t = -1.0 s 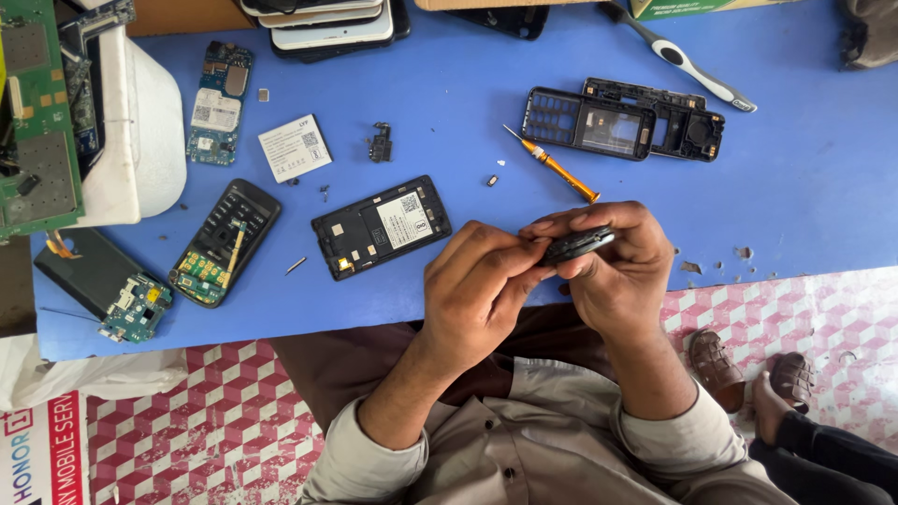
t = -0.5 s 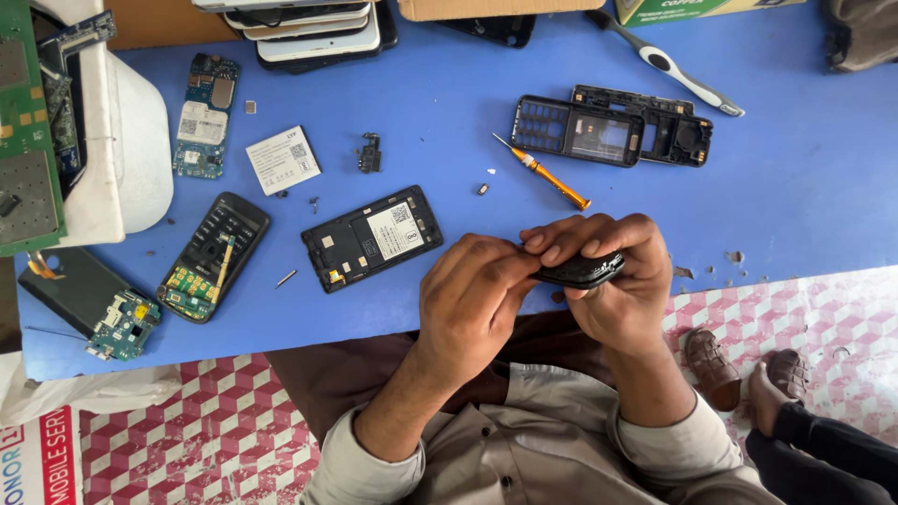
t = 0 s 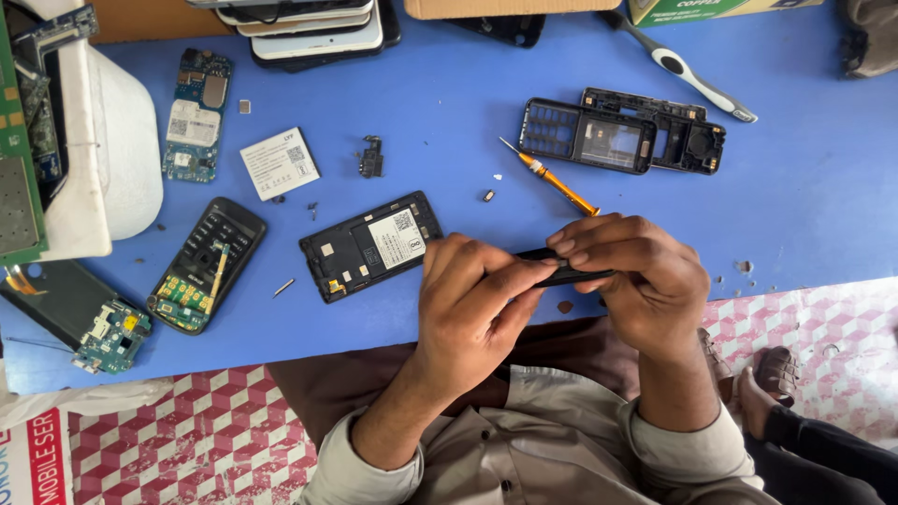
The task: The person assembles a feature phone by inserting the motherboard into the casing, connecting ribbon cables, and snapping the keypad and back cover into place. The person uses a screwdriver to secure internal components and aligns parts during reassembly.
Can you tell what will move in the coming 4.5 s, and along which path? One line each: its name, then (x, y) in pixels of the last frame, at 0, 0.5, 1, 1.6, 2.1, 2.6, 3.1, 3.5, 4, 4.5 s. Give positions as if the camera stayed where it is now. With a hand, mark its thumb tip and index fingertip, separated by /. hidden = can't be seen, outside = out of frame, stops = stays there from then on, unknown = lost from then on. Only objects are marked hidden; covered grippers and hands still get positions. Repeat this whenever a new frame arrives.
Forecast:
black feature phone: (561, 268) (559, 275) (554, 270) (562, 270) (558, 276) (565, 277) (566, 283) (555, 280) (561, 282) (562, 287)
left hand: (547, 282)/(550, 266) (552, 295)/(545, 264) (545, 286)/(541, 265) (531, 282)/(540, 256) (532, 292)/(538, 270) (520, 285)/(530, 270) (560, 312)/(556, 276) (548, 290)/(543, 271) (544, 291)/(540, 274) (551, 294)/(546, 272)
right hand: (571, 268)/(584, 259) (581, 278)/(583, 263) (561, 290)/(566, 253) (594, 283)/(595, 256) (580, 284)/(589, 259) (607, 307)/(587, 260) (598, 315)/(590, 276) (556, 303)/(571, 266) (588, 312)/(587, 273) (583, 311)/(591, 281)

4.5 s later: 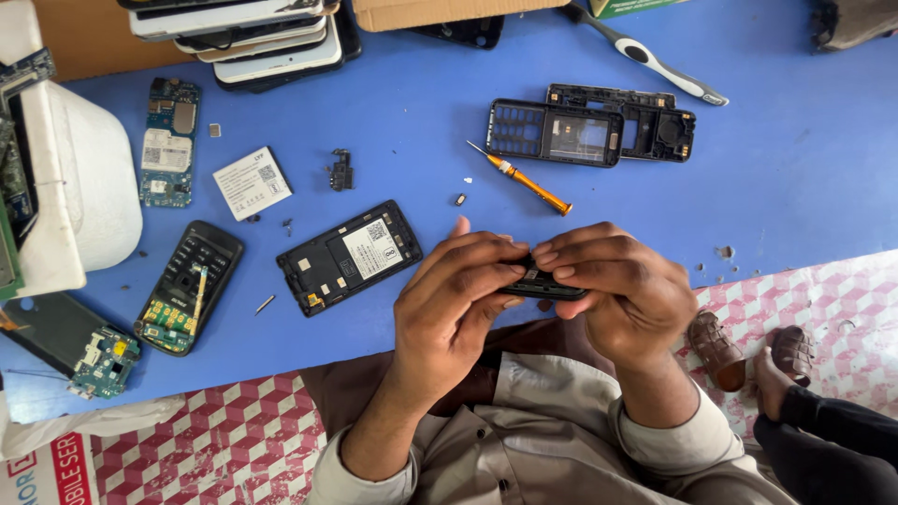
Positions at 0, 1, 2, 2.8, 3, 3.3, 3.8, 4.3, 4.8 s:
black feature phone: (535, 282) (492, 306) (493, 316) (475, 304) (477, 316) (484, 312) (461, 278) (500, 288) (509, 289)
left hand: (526, 289)/(517, 268) (495, 305)/(482, 276) (504, 342)/(493, 296) (464, 316)/(483, 287) (467, 325)/(483, 295) (476, 325)/(486, 287) (433, 295)/(452, 257) (506, 301)/(488, 274) (475, 318)/(456, 290)
right hand: (553, 305)/(563, 274) (497, 351)/(495, 303) (519, 339)/(498, 306) (487, 346)/(482, 286) (498, 352)/(491, 303) (511, 343)/(499, 292) (462, 302)/(487, 263) (493, 296)/(514, 262) (534, 309)/(535, 278)

